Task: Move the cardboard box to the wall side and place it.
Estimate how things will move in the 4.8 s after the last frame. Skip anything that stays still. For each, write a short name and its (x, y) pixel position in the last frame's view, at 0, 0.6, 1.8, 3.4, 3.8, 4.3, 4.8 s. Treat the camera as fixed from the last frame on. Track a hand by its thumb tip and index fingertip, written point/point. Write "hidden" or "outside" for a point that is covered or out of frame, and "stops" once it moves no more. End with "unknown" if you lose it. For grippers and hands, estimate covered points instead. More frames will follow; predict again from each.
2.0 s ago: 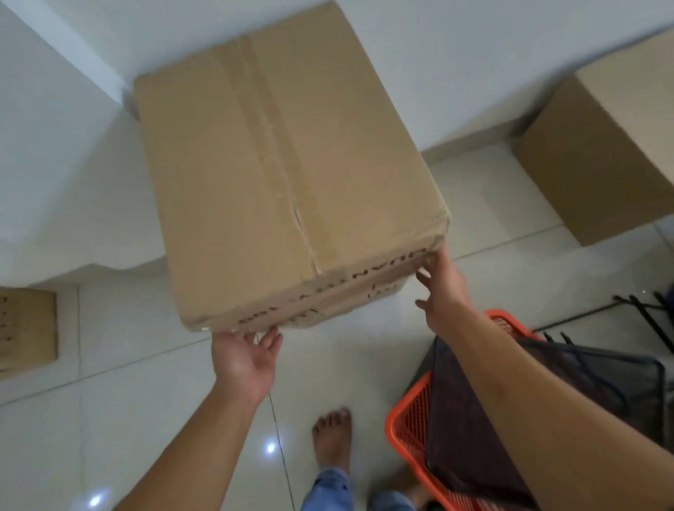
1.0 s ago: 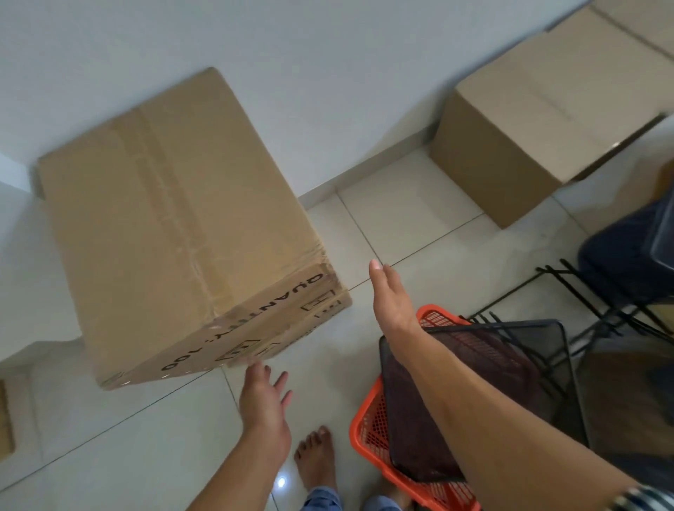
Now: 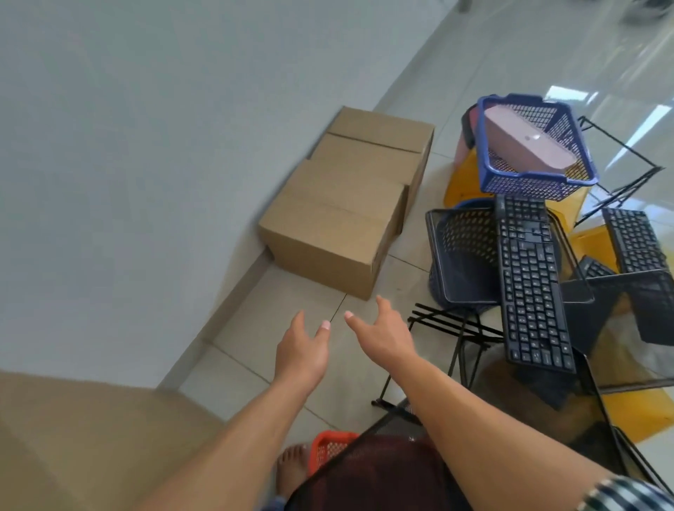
cardboard box with center seam: (332, 227) (332, 227) (321, 243) (287, 310) (262, 335) (234, 355) (227, 361)
left hand: (323, 319)/(300, 308) (332, 262)/(319, 252) (314, 299)/(300, 278) (256, 393)/(237, 412) (250, 417)/(236, 449) unknown
right hand: (347, 309)/(379, 292) (337, 257)/(367, 249) (364, 251)/(385, 241) (317, 351)/(343, 325) (298, 356)/(321, 320) (280, 357)/(293, 304) (274, 363)/(290, 316)

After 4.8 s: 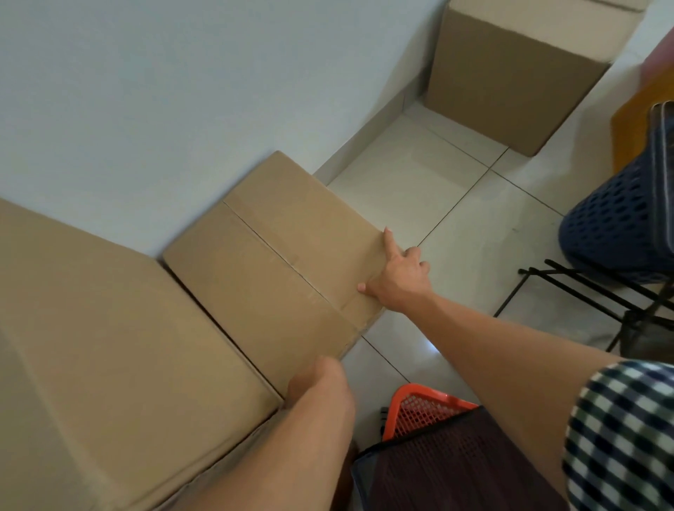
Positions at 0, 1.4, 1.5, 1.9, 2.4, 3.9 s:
cardboard box with center seam: (279, 269) (305, 268) stops

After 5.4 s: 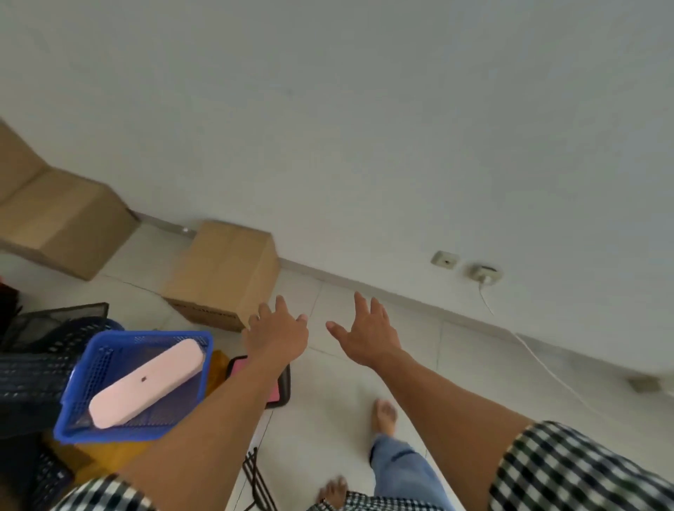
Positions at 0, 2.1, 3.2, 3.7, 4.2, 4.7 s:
cardboard box with clear tape: (223, 274) (226, 271) (77, 181) (3, 152) outside outside
left hand: (301, 312)/(278, 294) (207, 286)/(200, 301) (12, 190)/(4, 211) outside outside outside
right hand: (329, 321)/(361, 291) (237, 247)/(249, 236) (95, 143)/(128, 140) (17, 116)/(57, 114) outside/(21, 120) outside/(24, 128)

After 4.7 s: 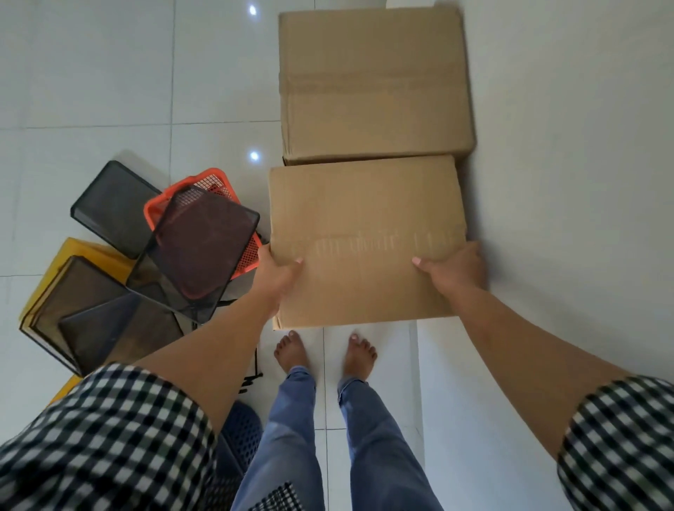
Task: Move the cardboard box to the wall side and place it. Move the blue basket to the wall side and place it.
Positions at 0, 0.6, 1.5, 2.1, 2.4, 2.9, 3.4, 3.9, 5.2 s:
left hand: (301, 256)/(275, 245) (315, 258)/(280, 237) (231, 268)/(212, 225) (289, 232)/(280, 189) (291, 213)/(290, 168) (335, 209)/(346, 173) (337, 209)/(349, 174) (243, 358)/(216, 313) outside
right hand: (411, 259)/(460, 248) (427, 256)/(460, 236) (276, 277)/(311, 238) (284, 257)/(321, 237) (289, 244)/(336, 228) (343, 220)/(393, 216) (350, 234)/(403, 221) (272, 343)/(305, 280) outside

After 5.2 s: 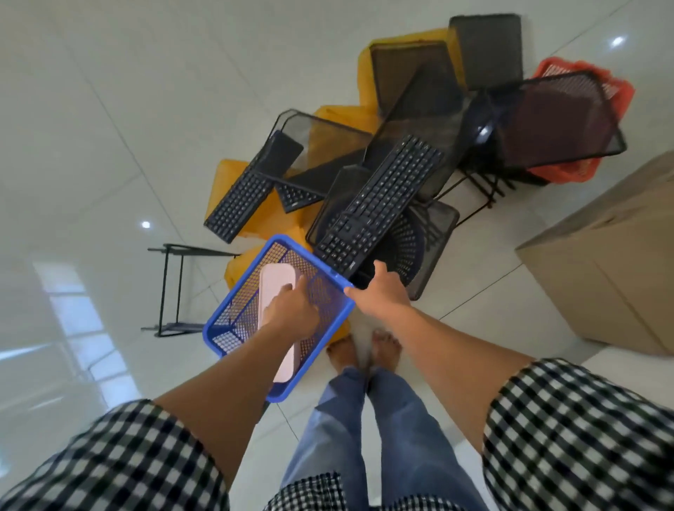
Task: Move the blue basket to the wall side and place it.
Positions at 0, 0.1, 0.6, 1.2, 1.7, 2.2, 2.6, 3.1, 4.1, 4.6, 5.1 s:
blue rectangular plastic basket: (279, 316) (279, 316) (275, 313) (275, 315) (276, 280) (319, 210) (331, 225) (318, 242) (312, 262) (474, 244) outside
pale pink oblong case: (278, 316) (278, 316) (281, 317) (263, 319) (218, 302) (244, 313) (268, 313) (283, 319) (283, 319) (283, 319) hidden
left hand: (313, 305)/(301, 271) (301, 307)/(280, 278) (303, 322)/(253, 299) (282, 318)/(231, 300) (238, 298)/(171, 287) (258, 297)/(202, 307) (286, 295)/(232, 305) (243, 264)/(224, 275) (202, 344)/(203, 337) (352, 292)/(350, 285) outside
right hand: (344, 287)/(378, 261) (335, 293)/(366, 268) (327, 301)/(344, 283) (348, 299)/(352, 288) (345, 300)/(352, 289) (350, 278)/(367, 265) (353, 294)/(369, 281) (342, 308)/(357, 292) (382, 349)/(398, 337) (510, 358)/(536, 370) outside

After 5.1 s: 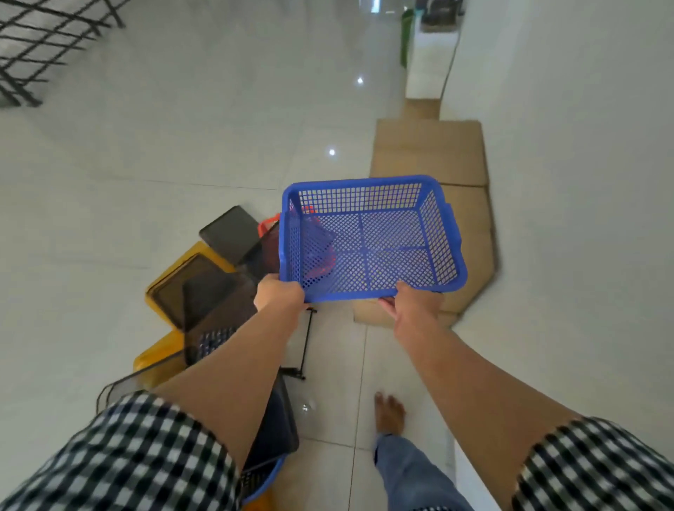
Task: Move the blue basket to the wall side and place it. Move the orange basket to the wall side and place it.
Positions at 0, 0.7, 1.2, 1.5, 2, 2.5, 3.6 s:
blue rectangular plastic basket: (371, 239) (430, 238) (436, 236) (437, 229) (450, 221) stops
left hand: (291, 290)/(290, 280) (370, 236)/(375, 231) (390, 238)/(382, 240) (390, 243)/(375, 242) (308, 293)/(283, 274) (212, 349)/(180, 333) (271, 279)/(261, 290)
right hand: (395, 288)/(412, 286) (455, 248)/(463, 261) (452, 252)/(463, 261) (445, 250)/(461, 262) (364, 286)/(395, 276) (263, 319)/(296, 293) (308, 261)/(316, 267)

